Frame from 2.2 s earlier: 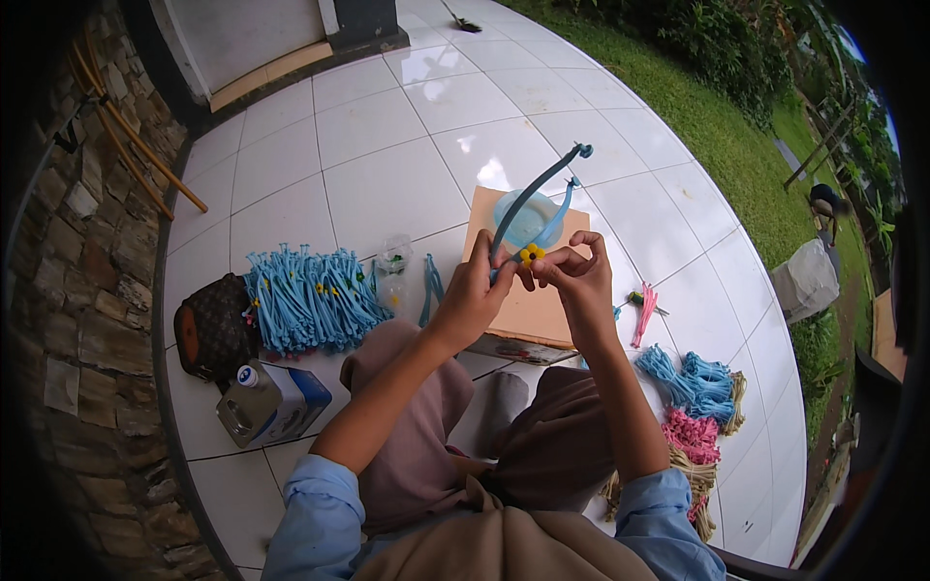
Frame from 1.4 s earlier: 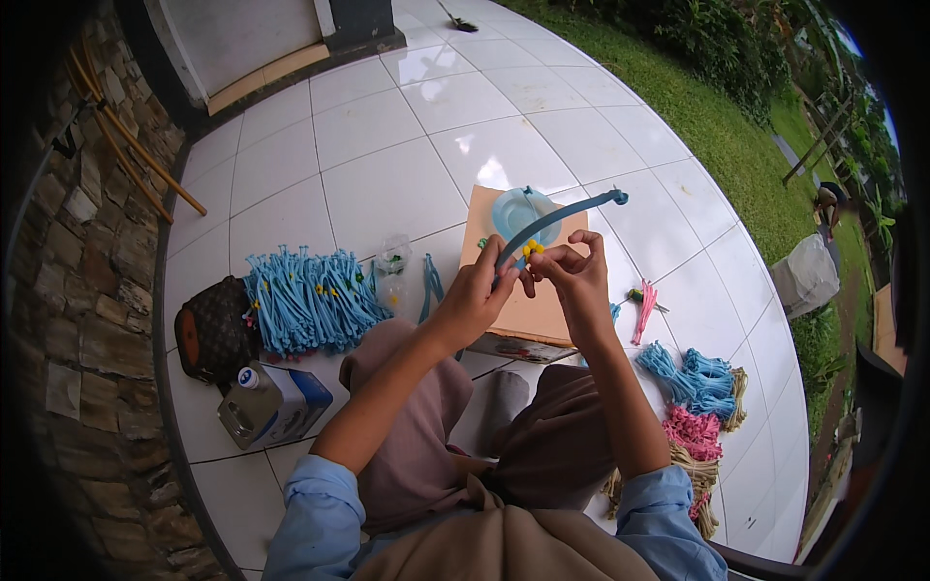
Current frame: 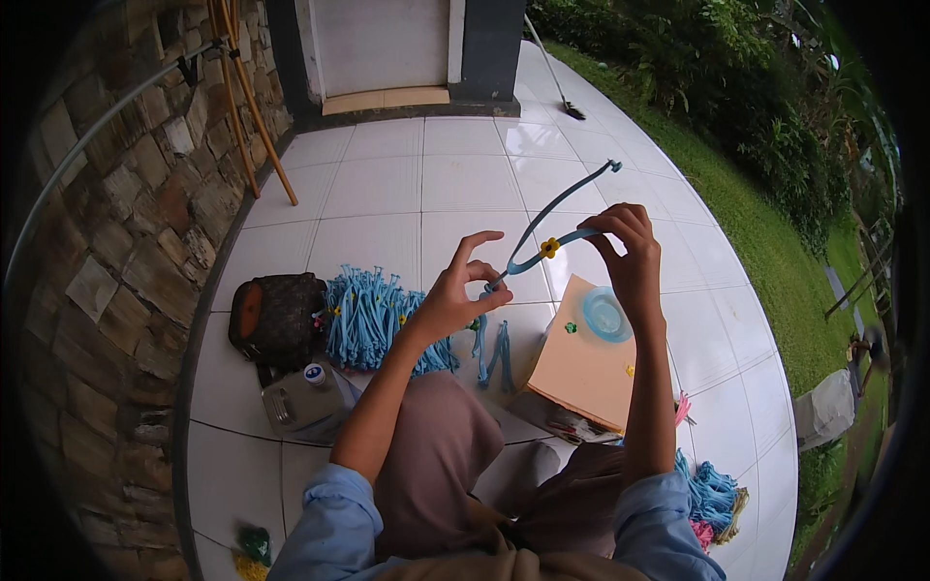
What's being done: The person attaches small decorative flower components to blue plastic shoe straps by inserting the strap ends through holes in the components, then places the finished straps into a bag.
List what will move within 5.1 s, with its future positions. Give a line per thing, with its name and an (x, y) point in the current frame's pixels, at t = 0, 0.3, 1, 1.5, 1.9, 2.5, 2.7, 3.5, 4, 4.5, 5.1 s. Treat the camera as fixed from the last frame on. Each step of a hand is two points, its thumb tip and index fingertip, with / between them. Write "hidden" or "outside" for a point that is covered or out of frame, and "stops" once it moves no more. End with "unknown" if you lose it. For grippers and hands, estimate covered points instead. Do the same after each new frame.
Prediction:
blue plastic sandal strap: (514, 266) (439, 263) (416, 330) (429, 338) (429, 338) hidden hidden hidden hidden hidden hidden
blue plastic sandal strap: (498, 353) (498, 353) (498, 353) (498, 347) (491, 344) (540, 252) (590, 272) (602, 298) (606, 320) (584, 325) (592, 319)
yellow plastic flower: (551, 248) (459, 269) (422, 323) (422, 317) (422, 317) hidden hidden hidden hidden hidden hidden
left hand: (508, 294)/(498, 244) (423, 229)/(408, 200) (415, 319)/(404, 301) (488, 353)/(489, 341) (495, 362)/(488, 351) (537, 260)/(538, 246) (580, 284)/(569, 238) (585, 304)/(571, 290) (594, 325)/(573, 311) (599, 332)/(573, 315) (596, 332)/(578, 324)
right hand: (584, 239)/(585, 228) (512, 323)/(513, 298) (415, 340)/(423, 328) (494, 368)/(512, 351) (488, 366)/(500, 352) (551, 280)/(551, 262) (626, 304)/(627, 287) (700, 321)/(717, 289) (666, 322)/(711, 282) (667, 317)/(667, 300) (621, 376)/(628, 363)

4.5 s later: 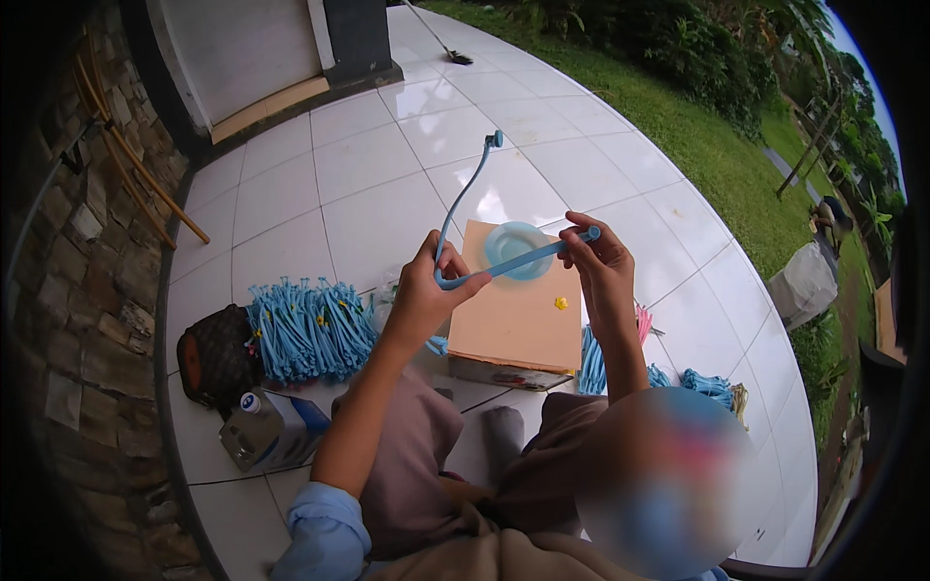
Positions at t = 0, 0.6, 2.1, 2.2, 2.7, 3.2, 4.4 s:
blue plastic sandal strap: (462, 276) (482, 265) (478, 258) (477, 259) (491, 255) (501, 248) (447, 240)
yellow plastic flower: (561, 304) (557, 303) (551, 236) (546, 240) (521, 243) (523, 246) (459, 178)
left hand: (487, 278)/(447, 269) (493, 277)/(469, 275) (500, 253)/(478, 261) (501, 254)/(479, 259) (509, 261)/(483, 263) (509, 265)/(485, 268) (444, 222)/(420, 201)
right hand: (562, 240)/(562, 219) (558, 309)/(562, 294) (556, 243)/(570, 229) (552, 245)/(564, 237) (531, 248)/(539, 248) (532, 248)/(547, 237) (481, 264)/(509, 218)

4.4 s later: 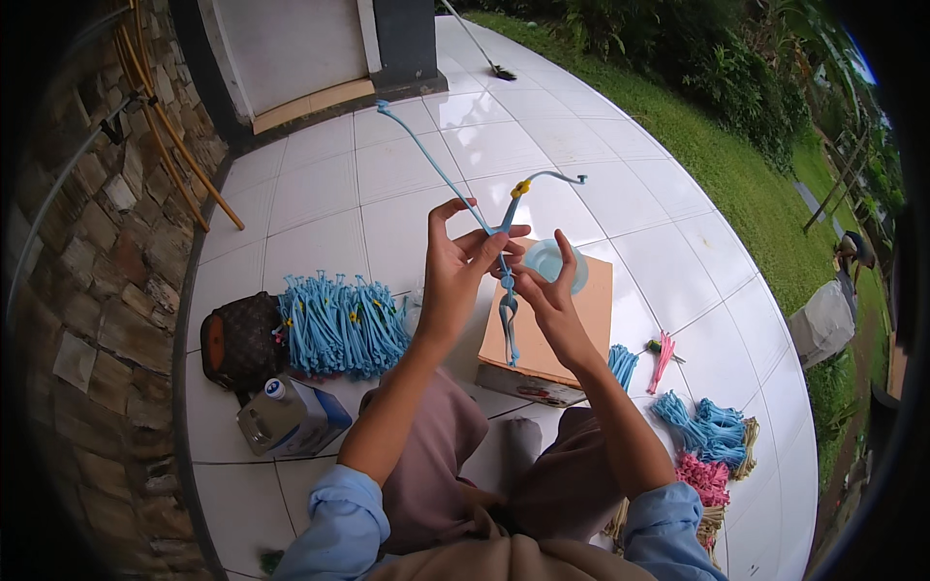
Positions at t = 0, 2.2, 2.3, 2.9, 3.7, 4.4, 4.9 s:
blue plastic sandal strap: (501, 247) (457, 248) (457, 248) (471, 255) (493, 254) (541, 308) (540, 313)
yellow plastic flower: (520, 189) (447, 328) (446, 329) hidden hidden hidden hidden
green plastic flower: hidden (513, 289) (513, 291) (505, 258) (583, 220) (581, 315) (555, 309)
left hand: (501, 229)/(478, 207) (457, 246)/(462, 271) (457, 247)/(462, 272) (489, 250)/(494, 265) (491, 251)/(489, 280) (524, 311)/(507, 344) (529, 321)/(518, 338)
right hand: (530, 273)/(557, 233) (523, 293)/(515, 287) (522, 293)/(515, 288) (517, 267)/(517, 250) (583, 230)/(586, 230) (588, 314)/(579, 325) (564, 307)/(557, 318)

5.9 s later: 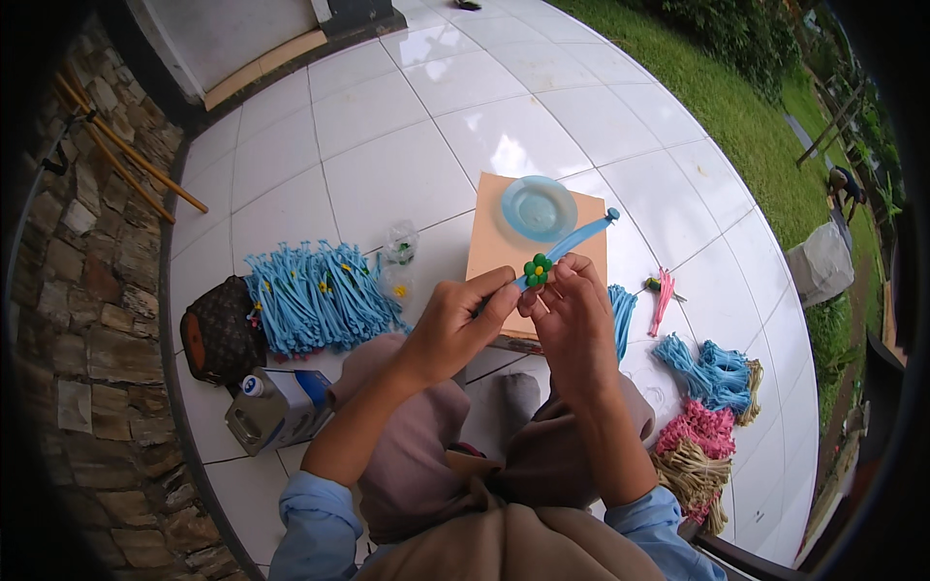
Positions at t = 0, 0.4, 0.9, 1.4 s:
blue plastic sandal strap: (523, 282) (532, 266) (493, 246) (314, 208)
green plastic flower: (538, 269) (538, 259) (511, 226) hidden
left hand: (515, 295)/(508, 309) (509, 280)/(507, 300) (477, 262)/(503, 264) (315, 165)/(288, 129)
right hand: (565, 266)/(557, 256) (528, 257)/(529, 262) (523, 222)/(511, 220) (470, 289)/(469, 278)

